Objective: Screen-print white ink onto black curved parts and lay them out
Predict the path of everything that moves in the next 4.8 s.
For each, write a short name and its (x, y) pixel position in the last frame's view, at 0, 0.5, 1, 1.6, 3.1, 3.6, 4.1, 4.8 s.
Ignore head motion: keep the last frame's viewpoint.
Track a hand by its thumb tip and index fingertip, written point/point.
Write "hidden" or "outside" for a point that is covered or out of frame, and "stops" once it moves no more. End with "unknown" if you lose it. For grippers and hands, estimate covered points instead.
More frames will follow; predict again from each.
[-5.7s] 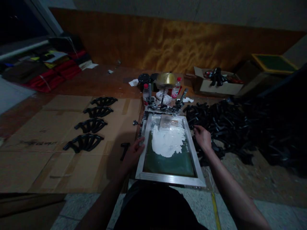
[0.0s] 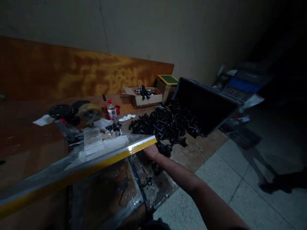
aluminium screen-printing frame: (86, 163) (115, 143) (121, 178) (121, 179) (102, 152) (102, 152) (113, 187) (114, 183)
small wooden squeegee: (93, 138) (93, 138) (93, 138) (101, 189) (97, 134) (97, 134) (97, 134) (110, 182)
black curved handle part: hidden (105, 188) hidden hidden hidden hidden outside outside
black curved handle part: hidden hidden hidden hidden (145, 154) (108, 186) hidden hidden
right hand: (145, 150)/(142, 147) (118, 188)/(109, 188) (118, 153)/(117, 139) (115, 187)/(111, 188) (151, 154)/(148, 152) (118, 182)/(110, 182) (136, 148)/(134, 147) (117, 185)/(113, 187)

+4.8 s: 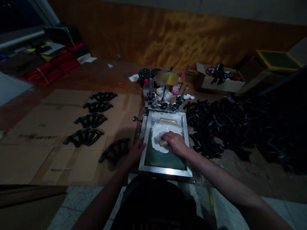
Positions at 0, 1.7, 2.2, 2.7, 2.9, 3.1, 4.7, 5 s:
aluminium screen-printing frame: (166, 142) (188, 113) (188, 113) (172, 141) (165, 142) (165, 142) (184, 90) (184, 90)
small wooden squeegee: (164, 140) (169, 98) (169, 98) (169, 98) (169, 98) (163, 124) (169, 101) (169, 101)
black curved handle part: hidden (190, 138) (164, 140) hidden hidden hidden (161, 137) (124, 163)
right hand: (168, 145)/(164, 144) (193, 139)/(190, 136) (172, 141)/(166, 137) unknown

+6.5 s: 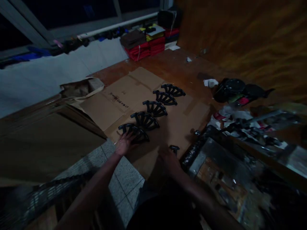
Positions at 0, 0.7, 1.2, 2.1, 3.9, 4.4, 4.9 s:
aluminium screen-printing frame: (278, 131) (278, 131) (278, 131) (215, 181) (279, 178) stops
black curved handle part: hidden hidden (272, 224) hidden (224, 183) (159, 147) (180, 166)
black curved handle part: hidden hidden hidden hidden hidden outside (239, 198)
left hand: (137, 145)/(137, 137) (181, 161)/(182, 157) (211, 185)/(209, 177) (221, 176)/(215, 170) unknown
right hand: (158, 158)/(157, 153) (236, 198)/(228, 192) (278, 228)/(271, 216) unknown

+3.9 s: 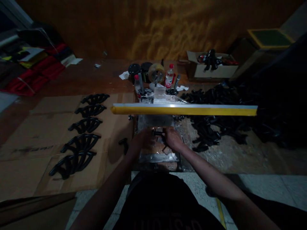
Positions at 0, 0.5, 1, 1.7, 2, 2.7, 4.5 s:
aluminium screen-printing frame: (173, 107) (173, 107) (173, 107) (184, 105) (172, 133) (166, 135) (168, 105)
small wooden squeegee: (160, 95) (160, 95) (160, 95) (160, 95) (160, 95) (162, 141) (158, 93)
black curved handle part: (159, 134) (111, 151) (114, 150) stops
black curved handle part: hidden (203, 131) (165, 134) (159, 137) hidden hidden hidden
right hand: (161, 136)/(162, 134) (205, 131)/(203, 130) (170, 134)/(172, 132) (162, 136)/(166, 134) (188, 120)/(185, 119) (166, 142)/(163, 142) (205, 136)/(198, 127)

